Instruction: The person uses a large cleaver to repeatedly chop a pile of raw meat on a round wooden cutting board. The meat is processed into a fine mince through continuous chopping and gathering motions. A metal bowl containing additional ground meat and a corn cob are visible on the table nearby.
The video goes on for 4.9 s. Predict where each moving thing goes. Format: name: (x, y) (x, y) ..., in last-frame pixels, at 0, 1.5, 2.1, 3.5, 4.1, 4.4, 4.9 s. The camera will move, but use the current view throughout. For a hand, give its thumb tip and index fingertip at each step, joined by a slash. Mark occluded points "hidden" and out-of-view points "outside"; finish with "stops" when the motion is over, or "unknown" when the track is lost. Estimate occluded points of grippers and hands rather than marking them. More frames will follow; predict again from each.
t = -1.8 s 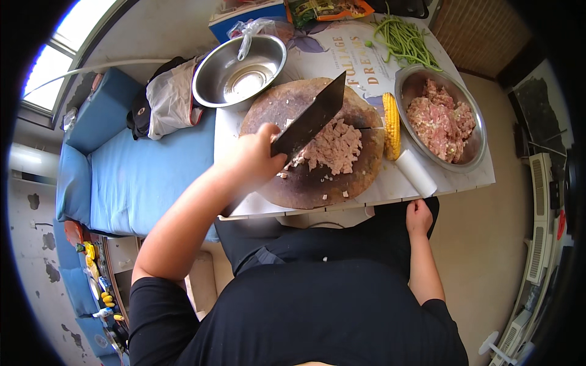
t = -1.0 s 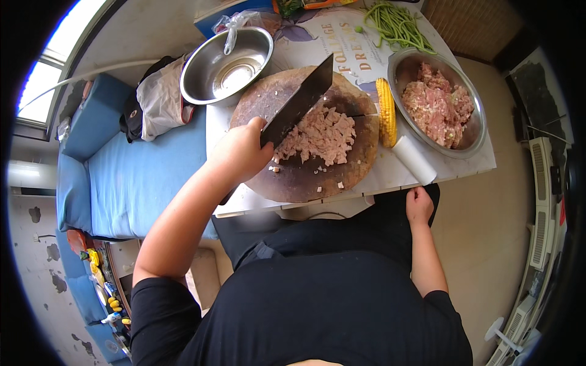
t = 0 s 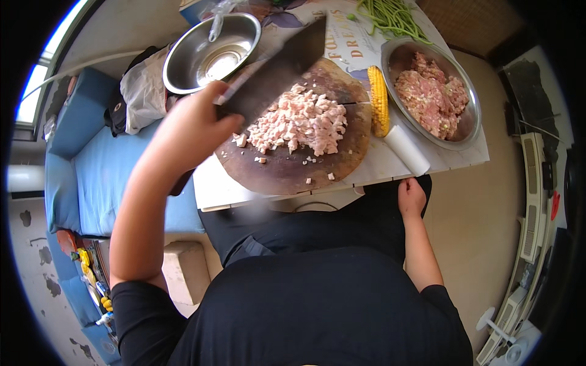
large dark cleaver: (273, 77) (241, 114) (280, 94) (382, 161) (327, 97) (299, 94) (286, 96)
pile of chopped raw meat: (299, 121) (295, 121) (304, 124) (298, 123) (288, 118) (293, 124) (289, 129)
left hand: (235, 119)/(225, 91) (239, 148)/(236, 144) (268, 156)/(256, 128) (268, 127)/(268, 120) (203, 133)/(200, 125) (204, 151)/(190, 147) (203, 142)/(198, 151)
right hand: (403, 180)/(404, 181) (401, 178)/(401, 179) (404, 180)/(400, 180) (388, 187)/(390, 183) (341, 129)/(347, 122) (328, 124)/(341, 111) (324, 117)/(340, 113)

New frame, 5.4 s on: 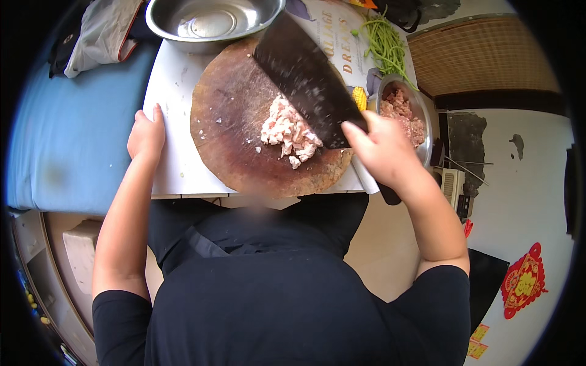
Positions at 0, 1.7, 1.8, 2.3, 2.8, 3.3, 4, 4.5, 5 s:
large dark cleaver: (309, 89) (320, 91) (322, 90) (362, 64) (341, 84) (334, 84) (336, 86) (337, 75) (325, 81)
pile of chopped raw meat: (290, 129) (302, 132) (302, 131) (303, 123) (311, 127) (309, 127) (311, 126) (309, 129) (306, 130)
right hand: (347, 125)/(353, 124) (349, 124)/(360, 127) (353, 120)/(362, 124) (383, 96)/(380, 104) (364, 109)/(366, 113) (363, 110)/(365, 114) (359, 113)/(363, 117) (373, 107)/(371, 115) (357, 122)/(361, 129)

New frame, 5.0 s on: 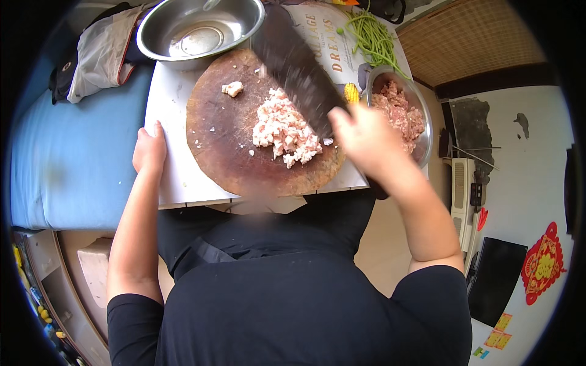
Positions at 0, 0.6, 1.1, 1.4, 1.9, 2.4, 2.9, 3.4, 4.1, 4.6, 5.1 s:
large dark cleaver: (300, 79) (288, 87) (267, 97) (272, 92) (269, 109) (287, 93) (291, 79) (291, 94) (311, 82) (291, 90) (310, 72)
pile of chopped raw meat: (287, 127) (278, 132) (285, 135) (275, 140) (289, 122) (276, 130) (276, 132) (284, 132) (285, 128) (283, 130) (279, 129)
right hand: (337, 113)/(345, 120) (332, 119)/(339, 125) (309, 137)/(320, 139) (311, 133)/(319, 135) (310, 139)/(319, 139) (327, 118)/(335, 121) (325, 121)/(335, 126) (327, 117)/(339, 123) (341, 109)/(349, 116) (328, 111)/(339, 116) (341, 100)/(348, 109)

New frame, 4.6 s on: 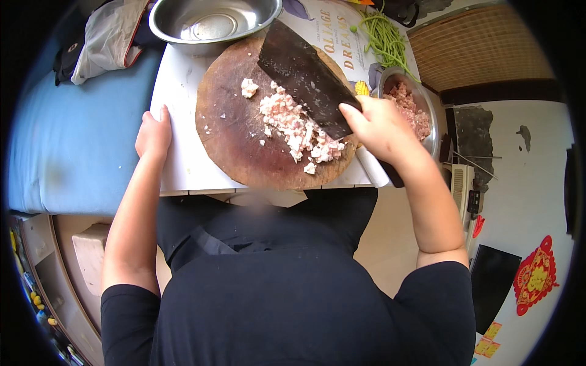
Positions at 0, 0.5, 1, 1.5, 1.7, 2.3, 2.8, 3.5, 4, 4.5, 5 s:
large dark cleaver: (309, 82) (330, 67) (315, 83) (305, 86) (320, 74) (305, 87) (361, 167) (368, 61) (303, 85) (300, 84) (329, 65)
pile of chopped raw meat: (299, 122) (298, 120) (301, 123) (296, 126) (298, 123) (293, 127) (303, 118) (293, 110) (298, 118) (290, 123) (292, 114)
right hand: (344, 107)/(354, 113) (359, 98)/(364, 107) (347, 112)/(356, 119) (340, 111)/(348, 117) (348, 118)/(354, 126) (345, 113)/(349, 124) (368, 190)/(358, 193) (382, 108)/(374, 113) (341, 115)/(346, 114) (335, 113)/(342, 119) (359, 102)/(363, 112)

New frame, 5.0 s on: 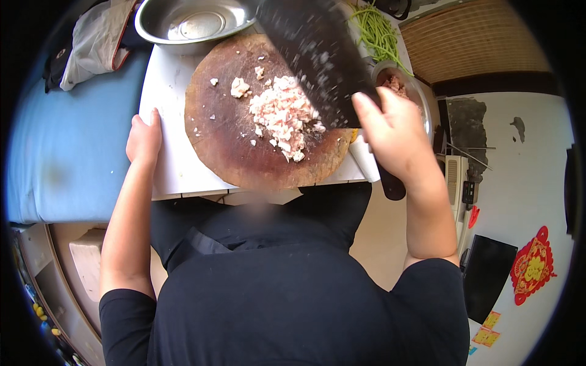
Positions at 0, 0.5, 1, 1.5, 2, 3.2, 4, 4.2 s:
large dark cleaver: (322, 62) (299, 76) (293, 91) (303, 82) (326, 65) (309, 73) (285, 115) (299, 91)
pile of chopped raw meat: (285, 113) (282, 121) (286, 124) (282, 123) (284, 116) (287, 118) (297, 114) (283, 111)
right hand: (354, 100)/(358, 109) (330, 120)/(337, 124) (329, 123)/(338, 128) (345, 117)/(350, 126) (345, 116)/(350, 122) (339, 116)/(345, 122) (344, 154)/(353, 150) (347, 128)/(354, 129)

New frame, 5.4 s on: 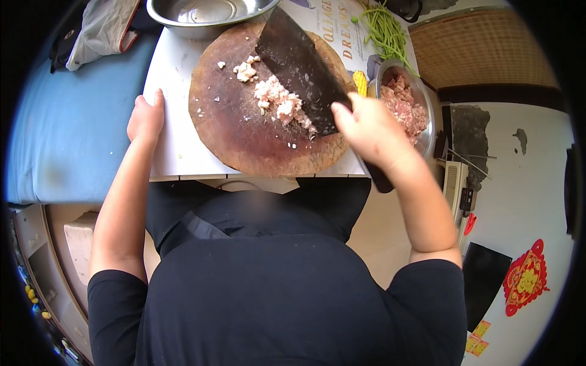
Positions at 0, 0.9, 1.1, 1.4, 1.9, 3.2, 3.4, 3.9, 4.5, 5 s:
large dark cleaver: (304, 76) (307, 72) (296, 82) (345, 60) (320, 68) (323, 55) (348, 44) (304, 65) (361, 122) (366, 132)
pile of chopped raw meat: (286, 101) (283, 102) (288, 96) (291, 97) (292, 99) (290, 100) (295, 99) (290, 102) (296, 95) (306, 97)
left hand: (158, 92)/(142, 103) (159, 91)/(141, 102) (161, 90)/(144, 101) (160, 90)/(144, 101) (161, 90)/(144, 101) (157, 91)/(140, 102) (159, 91)/(143, 102) (161, 90)/(143, 102) (164, 79)/(157, 67) (286, 79)/(286, 68)
right hand: (338, 106)/(343, 110) (346, 110)/(350, 116) (335, 117)/(343, 119) (354, 108)/(358, 114) (350, 101)/(358, 109) (360, 84)/(361, 89) (365, 80)/(365, 86) (335, 95)/(344, 101) (372, 150)/(360, 151) (372, 161)/(360, 163)

